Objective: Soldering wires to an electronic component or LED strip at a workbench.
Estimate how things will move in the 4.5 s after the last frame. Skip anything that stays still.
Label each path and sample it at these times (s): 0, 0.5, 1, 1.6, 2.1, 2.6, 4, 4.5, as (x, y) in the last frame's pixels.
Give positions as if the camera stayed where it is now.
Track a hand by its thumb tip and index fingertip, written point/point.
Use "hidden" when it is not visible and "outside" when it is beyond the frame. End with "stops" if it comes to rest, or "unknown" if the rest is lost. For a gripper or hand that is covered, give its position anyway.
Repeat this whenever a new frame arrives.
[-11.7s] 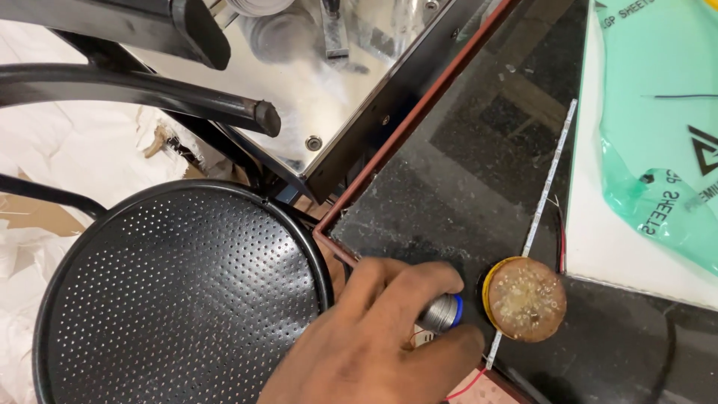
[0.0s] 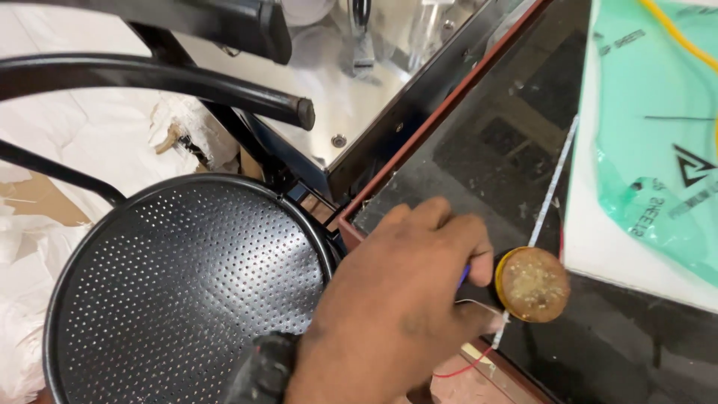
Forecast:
blue spool of solder wire: (463, 275) (606, 138) (565, 137) stops
yellow and red soldering iron: hidden hidden outside (570, 330) (563, 335) (579, 332) outside (244, 164)
left hand: (492, 331)/(471, 275) (580, 158)/(549, 116) (421, 353)/(393, 318) (472, 356)/(447, 336) (465, 360)/(444, 340) (461, 357)/(437, 333) unknown

